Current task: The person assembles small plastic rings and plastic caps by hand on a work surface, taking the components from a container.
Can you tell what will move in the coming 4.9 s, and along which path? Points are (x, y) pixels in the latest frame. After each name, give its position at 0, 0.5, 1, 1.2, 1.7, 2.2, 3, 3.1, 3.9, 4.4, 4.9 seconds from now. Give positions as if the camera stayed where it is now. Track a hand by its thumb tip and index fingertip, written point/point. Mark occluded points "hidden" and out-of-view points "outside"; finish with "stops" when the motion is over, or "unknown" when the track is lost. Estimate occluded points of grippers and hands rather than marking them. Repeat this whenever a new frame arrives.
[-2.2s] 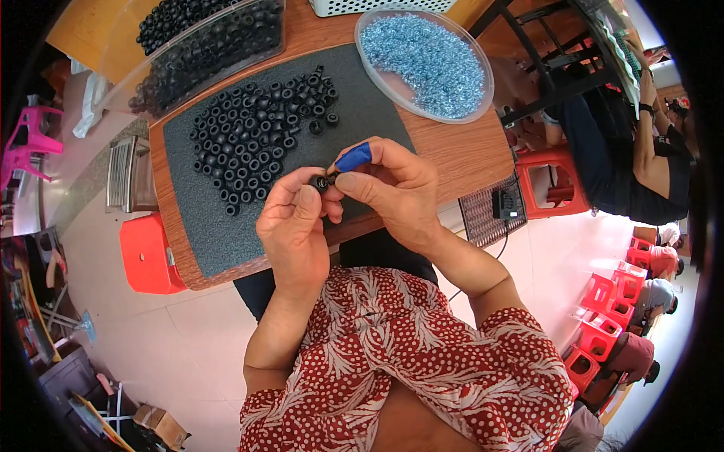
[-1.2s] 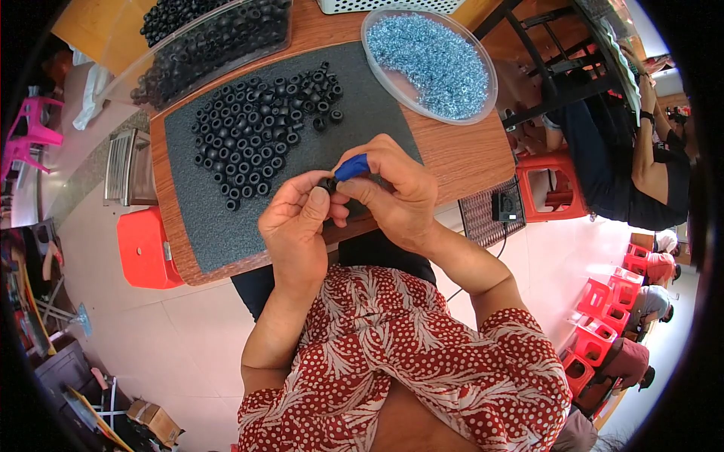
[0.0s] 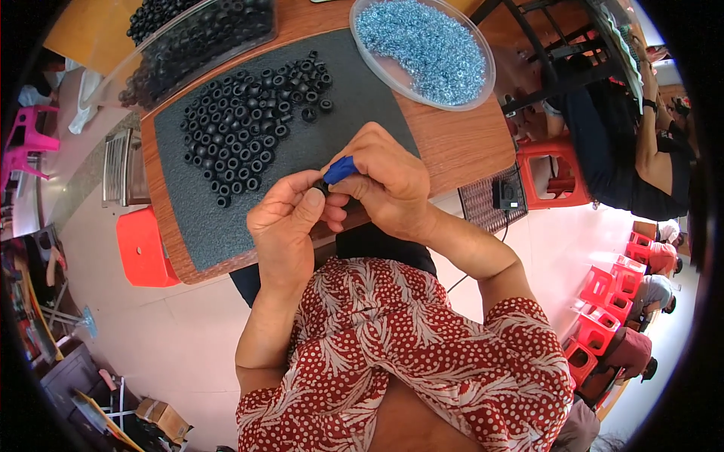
left hand: (317, 185)/(324, 174) (319, 185)/(330, 180) (311, 176)/(319, 169) (310, 177)/(320, 171) (315, 189)/(336, 188) (315, 190)/(332, 186) (315, 191)/(323, 183) (319, 194)/(327, 185) (313, 193)/(317, 179) (319, 191)/(320, 174) (312, 189)/(311, 170)
right hand: (337, 183)/(340, 175) (338, 192)/(342, 177) (328, 198)/(333, 171) (332, 198)/(341, 181) (338, 203)/(358, 192) (340, 214)/(352, 193) (340, 209)/(348, 194) (337, 207)/(342, 191) (331, 186)/(329, 177) stops

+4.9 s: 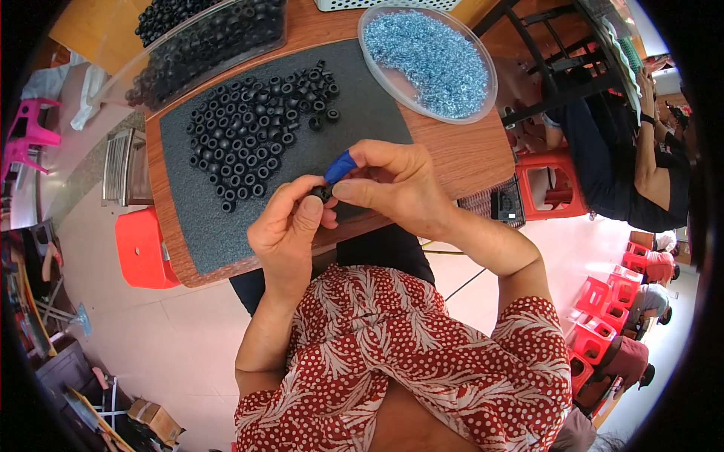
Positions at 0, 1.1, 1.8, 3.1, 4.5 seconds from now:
left hand: (318, 196)/(318, 178) (319, 196)/(321, 181) (324, 192)/(324, 179) (316, 184)/(322, 182) (331, 195)/(349, 205)
right hand: (341, 194)/(336, 180) (338, 191)/(341, 189) (335, 181)/(339, 182) (332, 214)/(343, 187) (347, 219)/(364, 207)

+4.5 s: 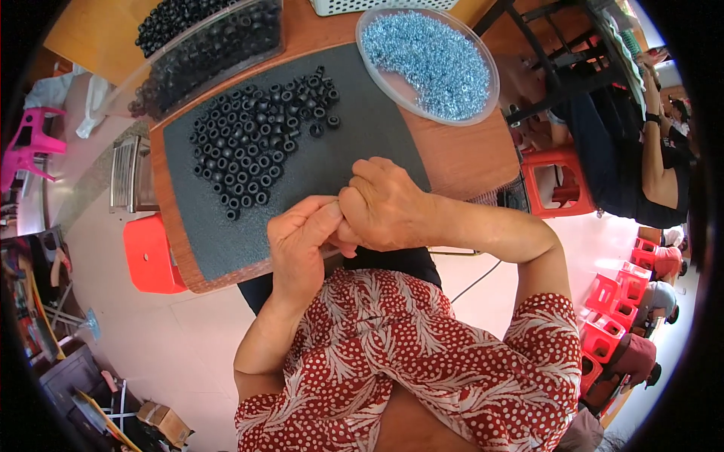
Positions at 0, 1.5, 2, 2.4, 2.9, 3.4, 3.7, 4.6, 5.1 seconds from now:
black plastic cap: (317, 130) hidden (342, 181) (337, 181) (333, 183) (330, 182) (330, 187) (325, 177) (327, 184)
left hand: (332, 202)/(351, 210) (337, 187)/(343, 169) (344, 192)/(341, 175) (337, 184)/(333, 171) (328, 182)/(328, 173) (319, 180)/(329, 171) (320, 186)/(329, 175) (314, 175)/(323, 159) (322, 182)/(328, 170)
right hand: (350, 224)/(367, 212) (420, 80)/(424, 76) (415, 79)/(416, 74) (405, 78)/(402, 74) (402, 90)/(401, 86) (397, 86)/(399, 78) (393, 87)/(397, 79) (355, 180)/(364, 166) (346, 183)/(352, 170)

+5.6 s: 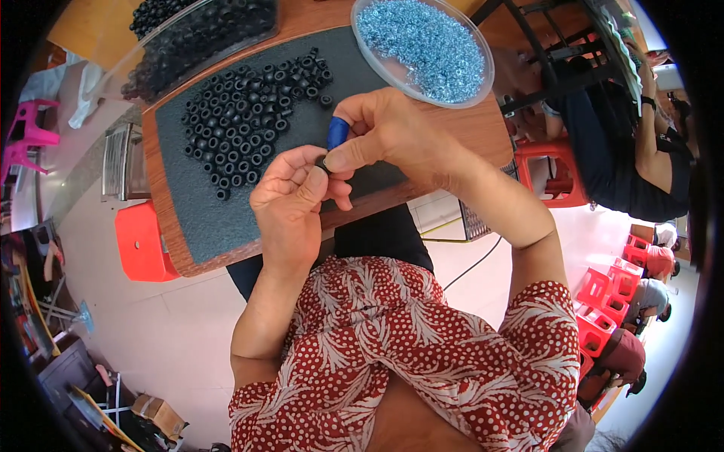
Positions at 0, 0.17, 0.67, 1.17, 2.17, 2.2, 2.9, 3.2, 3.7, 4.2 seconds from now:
black plastic cap: (322, 163) (322, 161) (319, 160) (319, 177) (313, 175) (312, 174) (309, 173) (305, 173) (313, 160) (308, 159)
small translucent blue plastic insert: hidden hidden (320, 158) (321, 176) (315, 173) (314, 173) (311, 171) (307, 171) (314, 158) (309, 157)
left hand: (321, 167)/(327, 153) (322, 163)/(326, 149) (319, 163)/(322, 149) (310, 178)/(319, 166) (304, 176)/(313, 165) (304, 176)/(313, 165) (301, 174)/(310, 161) (297, 174)/(305, 161) (306, 164)/(314, 150) (301, 164)/(303, 149)
right hand: (334, 163)/(344, 154) (331, 160)/(341, 154) (332, 156)/(339, 152) (332, 112)/(330, 105) (302, 123)/(297, 114) (303, 121)/(296, 112) (329, 141)/(327, 132) (339, 141)/(331, 131) (318, 149)/(317, 139) (332, 159)/(330, 146)

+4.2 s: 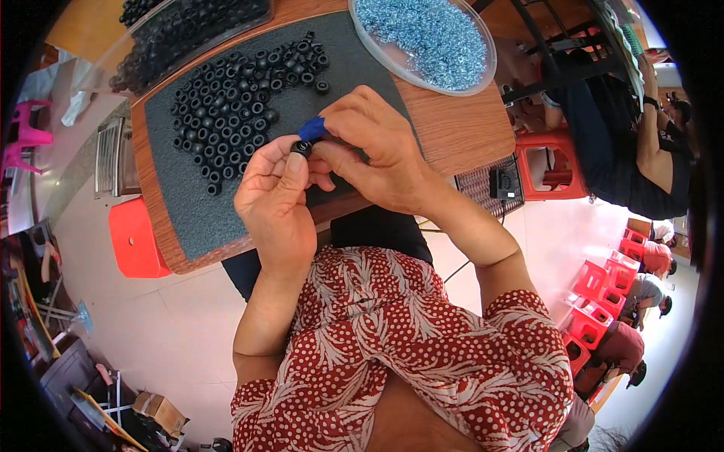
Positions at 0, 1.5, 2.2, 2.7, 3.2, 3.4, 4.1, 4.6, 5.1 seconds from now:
black plastic cap: (301, 148) (320, 153) (329, 158) (328, 156) (327, 155) (327, 158) (327, 167) (331, 176) (324, 161)
black plastic ring: (313, 140) (326, 148) (332, 151) hidden hidden hidden (332, 167) hidden hidden
left hand: (294, 153)/(296, 137) (309, 156)/(321, 136) (316, 159)/(333, 143) (321, 156)/(333, 149) (315, 153)/(325, 152) (321, 150)/(331, 152) (308, 159)/(329, 157) (318, 166)/(337, 163) (317, 156)/(334, 154)
right hand: (326, 147)/(324, 135) (338, 147)/(332, 134) (338, 151)/(338, 139) (346, 161)/(332, 139) (336, 182)/(339, 145) (333, 179)/(349, 157) (334, 177)/(355, 159) (341, 187)/(357, 172) (337, 178)/(350, 161)

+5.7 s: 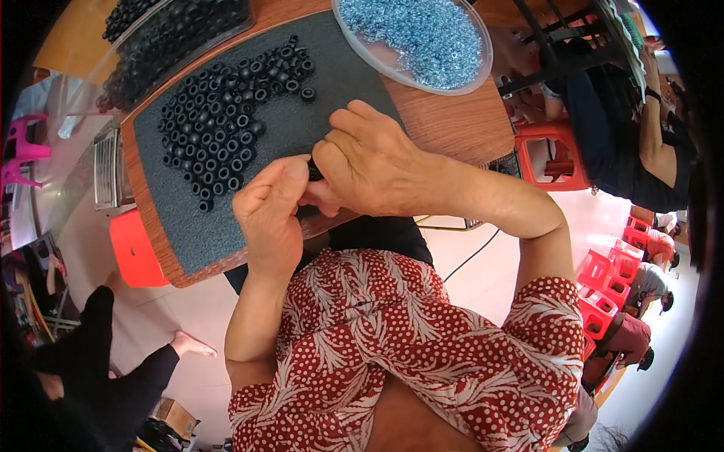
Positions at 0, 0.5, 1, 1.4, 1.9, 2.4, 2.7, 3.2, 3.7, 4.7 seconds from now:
black plastic cap: (308, 94) (308, 94) (308, 94) (309, 115) (312, 142) (315, 168) (318, 178) (320, 180) (308, 172) (297, 180)
left hand: (303, 165)/(322, 161) (311, 172)/(333, 174) (297, 161)/(306, 152) (316, 120)/(328, 95) (308, 130)/(317, 114) (312, 169)/(309, 153) (315, 180)/(311, 163) (316, 180)/(315, 166) (303, 172)/(303, 155) (300, 180)/(290, 154)
right hand: (323, 183)/(343, 166) (340, 195)/(354, 179) outside outside (401, 61)/(402, 54) (391, 54)/(390, 47) (395, 58)/(392, 51) (384, 57)/(391, 54) (394, 65)/(391, 49) (317, 178)/(325, 163)

